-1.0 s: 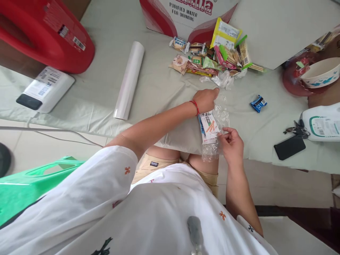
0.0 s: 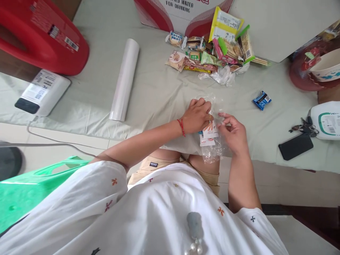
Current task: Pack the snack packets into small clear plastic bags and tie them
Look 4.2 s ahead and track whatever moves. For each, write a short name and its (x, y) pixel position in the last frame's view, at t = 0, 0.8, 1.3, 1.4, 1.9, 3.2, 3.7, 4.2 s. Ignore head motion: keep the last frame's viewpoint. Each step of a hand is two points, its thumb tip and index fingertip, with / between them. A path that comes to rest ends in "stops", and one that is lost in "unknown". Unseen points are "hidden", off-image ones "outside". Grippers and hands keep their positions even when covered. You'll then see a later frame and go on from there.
white snack packet bundle in clear plastic: (210, 132) (198, 118) (201, 128) (203, 133) (205, 135) (205, 131) (204, 131) (219, 116)
left hand: (208, 119)/(208, 122) (197, 104)/(196, 102) (205, 119)/(206, 122) (205, 120)/(206, 122) (204, 127)/(208, 123) (202, 125)/(205, 126) (195, 136)/(206, 128) (214, 117)/(214, 116)
right hand: (215, 125)/(219, 128) (201, 137)/(199, 139) (198, 137)/(196, 136) (206, 141)/(203, 136) (206, 155)/(209, 140) (208, 124)/(213, 122) (216, 138)/(208, 125) (220, 126)/(215, 121)

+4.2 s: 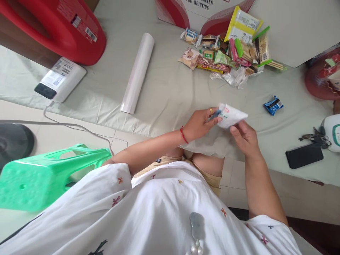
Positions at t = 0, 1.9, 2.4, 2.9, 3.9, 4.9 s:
white snack packet bundle in clear plastic: (231, 116) outside (335, 80) stops
clear plastic sheet: (237, 77) (237, 77) (237, 77) (237, 77) (231, 121) (219, 115)
left hand: (224, 117)/(223, 116) (183, 123)/(184, 116) (170, 124)/(174, 124) (170, 125)/(174, 124) (236, 115)/(226, 115) (224, 91)/(211, 105)
right hand: (229, 127)/(224, 122) outside (273, 121)/(275, 123) (262, 77)/(263, 77) (236, 113)/(237, 115) (223, 119)/(232, 113)

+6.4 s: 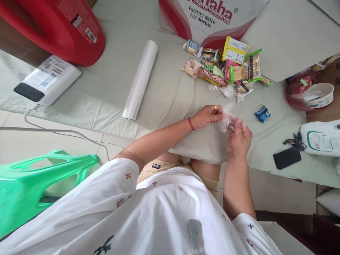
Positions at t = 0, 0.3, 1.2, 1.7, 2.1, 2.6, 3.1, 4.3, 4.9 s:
clear plastic sheet: (228, 120) (238, 127) (236, 132) (231, 130) (242, 125) (238, 133) (215, 127) (200, 141) (203, 141)
left hand: (232, 117)/(221, 117) (227, 113)/(217, 113) (219, 135)/(228, 118) (218, 117)/(216, 113) (226, 121)/(214, 112) (218, 132)/(208, 130) (206, 133)/(191, 136) (165, 114)/(159, 116) (198, 133)/(199, 119)
right hand: (240, 118)/(230, 118) (270, 125)/(255, 128) (265, 130)/(261, 134) (252, 139)/(266, 134) (262, 124)/(256, 125) (265, 133)/(255, 139) (241, 128)/(238, 137) (237, 148)/(236, 150) (243, 145)/(247, 137)

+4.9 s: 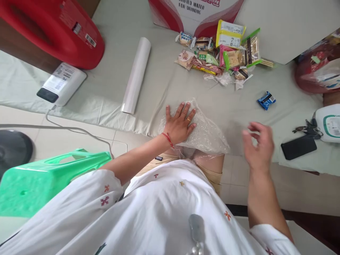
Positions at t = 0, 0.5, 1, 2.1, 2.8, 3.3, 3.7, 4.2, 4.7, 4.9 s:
clear plastic sheet: (201, 132) (203, 126) (203, 126) (199, 121) stops
yellow snack bar: (206, 70) (206, 70) (206, 70) (206, 70) (204, 61) (211, 99) (194, 115) stops
red-brown snack bar: (208, 67) (208, 67) (208, 67) (208, 67) (207, 57) (219, 102) (214, 116) (202, 118) stops
light green snack bar: (212, 60) (212, 60) (212, 60) (212, 60) (212, 60) (212, 60) (212, 60) (211, 63) (236, 56) (222, 104)
left hand: (195, 123)/(196, 110) (197, 119)/(199, 104) (198, 114)/(203, 103) (189, 110)/(194, 101) stops
right hand: (240, 131)/(245, 124) (226, 112)/(228, 114) (231, 93)/(231, 105) (242, 101)/(243, 104) (208, 69)/(211, 65) (208, 99)/(214, 104) (205, 112)/(211, 116) (220, 82)/(219, 80) (241, 33)/(243, 43) (221, 88)/(231, 94)

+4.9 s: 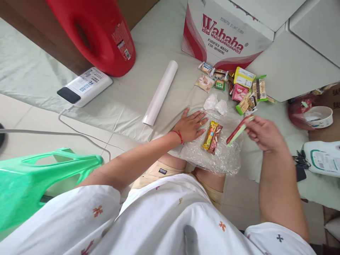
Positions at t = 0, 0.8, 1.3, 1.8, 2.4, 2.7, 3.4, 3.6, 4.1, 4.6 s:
clear plastic sheet: (215, 142) (215, 142) (218, 141) (226, 144) (225, 147) (216, 139) (215, 134) (219, 132) (222, 136) (216, 147)
yellow snack bar: (210, 135) (212, 131) (211, 138) (211, 138) (212, 145) (216, 134) (212, 134) (216, 134) (214, 139) (213, 143)
light green snack bar: (238, 131) (220, 130) (218, 141) (218, 141) (220, 145) (224, 131) (221, 136) (225, 134) (225, 139) (222, 142)
left hand: (205, 129)/(209, 120) (204, 120)/(207, 116) (203, 110)/(203, 110) (227, 121)/(225, 125) (222, 132)/(227, 123) (217, 125)/(222, 122) (217, 115)/(214, 116) (223, 112)/(218, 113) (223, 132)/(218, 134) (220, 132)/(219, 135)
right hand: (242, 120)/(246, 124) (196, 146)/(198, 138) (196, 156)/(191, 156) (219, 165)/(216, 167) (237, 142)/(240, 147) (209, 142)/(210, 145) (206, 156)/(206, 146) (210, 158)/(207, 146) (209, 157)/(205, 146) (223, 162)/(222, 151)

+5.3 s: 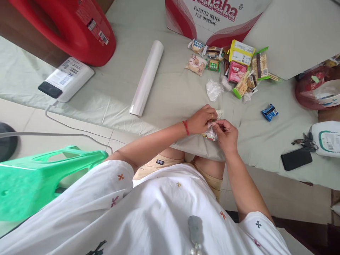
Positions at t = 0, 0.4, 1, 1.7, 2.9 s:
left hand: (213, 123)/(216, 125) (214, 128)/(217, 127) (213, 123)/(214, 127) (213, 122)/(213, 125) (218, 103)/(212, 103)
right hand: (214, 122)/(213, 124) (212, 124)/(216, 125) (215, 132)/(214, 121) (215, 137)/(208, 129) (210, 125)/(207, 124)

